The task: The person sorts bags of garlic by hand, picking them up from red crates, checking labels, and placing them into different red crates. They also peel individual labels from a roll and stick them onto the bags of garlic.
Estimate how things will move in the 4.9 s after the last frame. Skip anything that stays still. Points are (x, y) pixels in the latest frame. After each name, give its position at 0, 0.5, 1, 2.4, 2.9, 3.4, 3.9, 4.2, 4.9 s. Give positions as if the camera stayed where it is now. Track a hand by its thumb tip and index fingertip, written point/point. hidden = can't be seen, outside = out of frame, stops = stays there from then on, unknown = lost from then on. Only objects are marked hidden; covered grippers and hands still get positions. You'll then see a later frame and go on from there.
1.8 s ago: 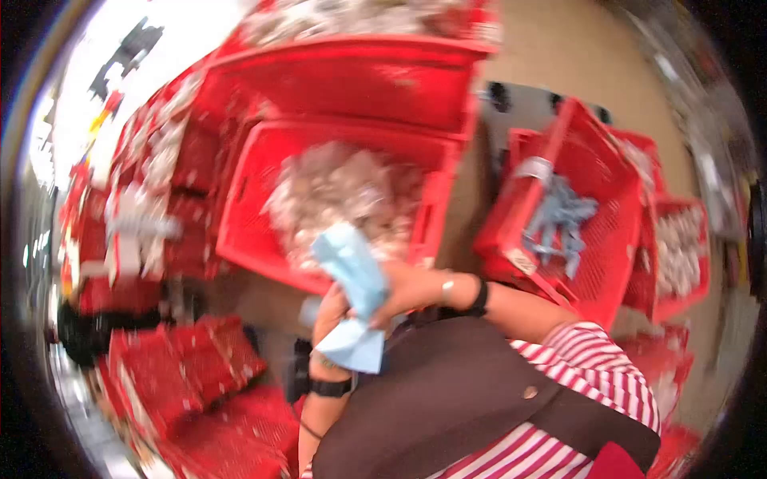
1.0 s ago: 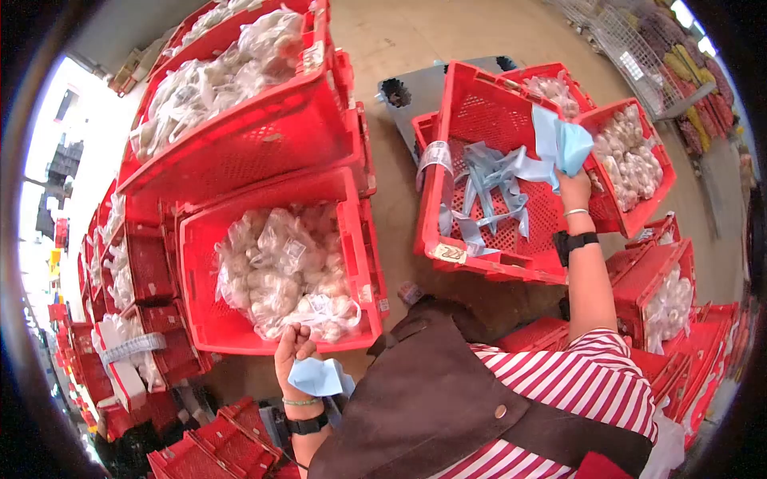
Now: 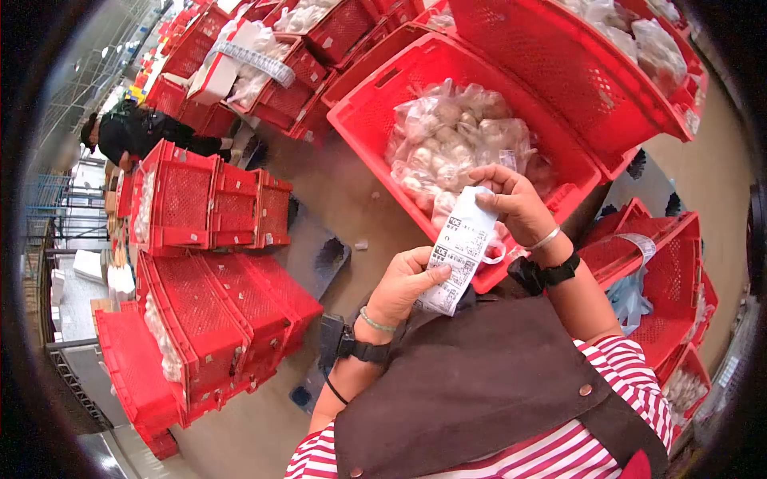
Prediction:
label strip with blue backing: (459, 251) (316, 222) (278, 182) (323, 112) (332, 118) (310, 97) (279, 40) (275, 35) (273, 47)
clear bag of garlic: hidden hidden hidden (404, 74) (409, 82) (369, 63) (333, 39) (332, 60) (362, 79)
small white label: (476, 206) (318, 202) (282, 171) hidden hidden (376, 49) hidden hidden hidden
left hand: (448, 268)/(457, 258) (322, 226)/(329, 220) (282, 179)/(291, 171) (316, 112)/(319, 113) (324, 117)/(327, 118) (293, 100)/(300, 101) (274, 40)/(292, 39) (270, 44)/(289, 41) (264, 56)/(285, 50)
right hand: (482, 196)/(474, 177) (317, 213)/(313, 193) (279, 163)/(280, 159) (406, 81)/(408, 83) (403, 90)/(410, 85) (370, 51)/(373, 54) (304, 4)/(308, 6) (302, 22)/(307, 23) (295, 30)/(308, 25)

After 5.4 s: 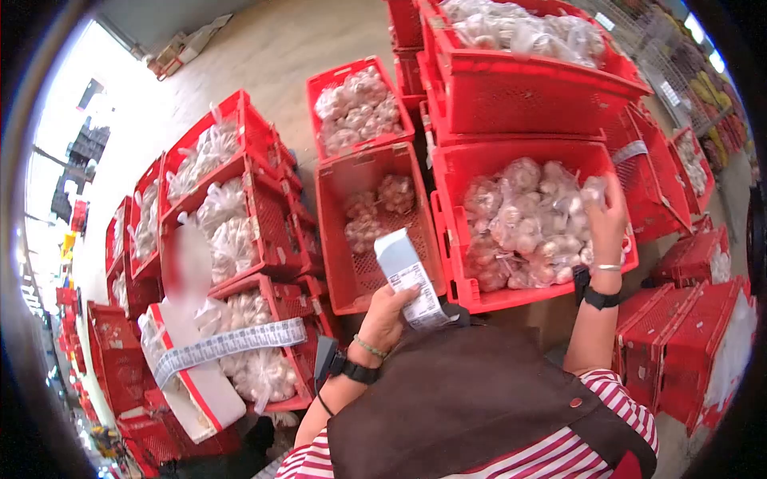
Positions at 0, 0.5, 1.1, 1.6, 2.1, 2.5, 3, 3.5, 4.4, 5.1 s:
label strip with blue backing: (407, 279) (396, 280) (332, 276) (363, 282) (367, 287) (369, 286) (361, 299) (392, 245) (403, 226) (331, 256)
clear bag of garlic: (584, 216) (585, 196) (585, 196) (585, 196) (585, 196) (585, 196) (585, 196) (585, 196) (585, 196) hidden
clear bag of garlic: (363, 234) (363, 234) (363, 234) (363, 234) (363, 234) (359, 233) (348, 233) (510, 193) (522, 224) (522, 224)
small white label: (409, 278) (388, 271) (340, 250) (374, 216) (373, 232) (369, 229) (355, 233) (533, 202) hidden hidden
small white label: hidden hidden (336, 277) (363, 284) (366, 290) (368, 292) (366, 309) (391, 237) (406, 217) (352, 220)
left hand: (416, 288)/(420, 281) (398, 274)/(399, 265) (338, 280)/(340, 272) (363, 285)/(366, 284) (367, 290)/(370, 288) (368, 293)/(372, 290) (363, 321)/(374, 312) (392, 256)/(396, 248) (403, 240)/(407, 237) (334, 261)/(337, 258)
right hand: (590, 197)/(607, 183) (399, 263)/(389, 255) (345, 242)/(346, 245) (375, 215)/(376, 214) (375, 240)/(370, 230) (363, 238)/(365, 234) (355, 226)/(353, 231) (529, 200)/(525, 200) (428, 230)/(425, 210) (359, 217)/(358, 218)

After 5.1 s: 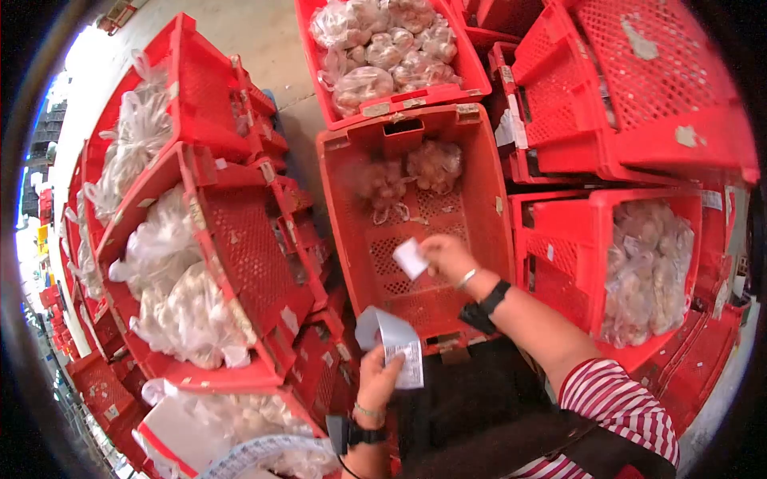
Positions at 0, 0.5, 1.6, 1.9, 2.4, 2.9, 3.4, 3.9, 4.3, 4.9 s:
label strip with blue backing: (394, 345) (418, 332) (488, 415) (377, 455) outside hidden hidden (631, 451) (585, 450) (412, 347)
clear bag of garlic: (435, 166) (433, 165) (423, 260) (476, 364) (607, 392) (604, 399) (611, 307) (651, 271) (647, 258) (647, 258)
small white label: (410, 257) hidden (450, 258) hidden hidden hidden hidden hidden hidden hidden
small white label: (405, 352) (419, 339) hidden hidden hidden hidden hidden (637, 447) (583, 452) (409, 228)
small white label: hidden hidden hidden hidden hidden hidden hidden (627, 455) (575, 457) (423, 371)
left hand: (403, 357)/(405, 348) (419, 341)/(421, 334) (475, 448)/(481, 440) (399, 475)/(412, 450) outside unknown
right hand: (423, 253)/(421, 254) (430, 160)/(435, 153) (449, 269)/(455, 242) (614, 476)/(592, 429) unknown

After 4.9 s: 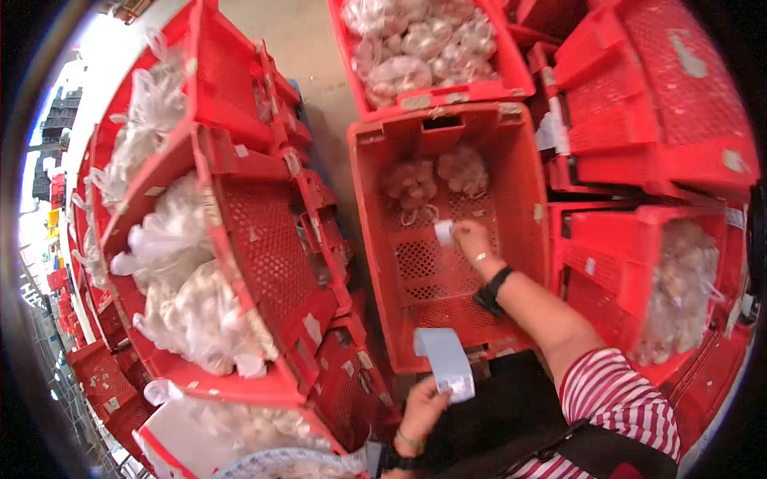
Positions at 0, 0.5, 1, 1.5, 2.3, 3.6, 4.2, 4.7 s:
label strip with blue backing: (447, 363) (445, 344) (457, 358) (381, 477) hidden (663, 453) outside (543, 454)
clear bag of garlic: (411, 183) (407, 183) (411, 215) (476, 414) (602, 350) (657, 267) stops
small white label: (445, 232) (409, 195) (422, 214) (559, 441) hidden hidden hidden hidden
small white label: (457, 388) (453, 367) (465, 382) hidden hidden (662, 454) outside (540, 436)
left hand: (451, 390)/(454, 378) (447, 371)/(451, 363) (458, 384)/(462, 378) outside/(418, 452) unknown
right hand: (451, 230)/(448, 230) (418, 207)/(413, 190) (418, 222)/(420, 207) (612, 478)/(557, 473) unknown

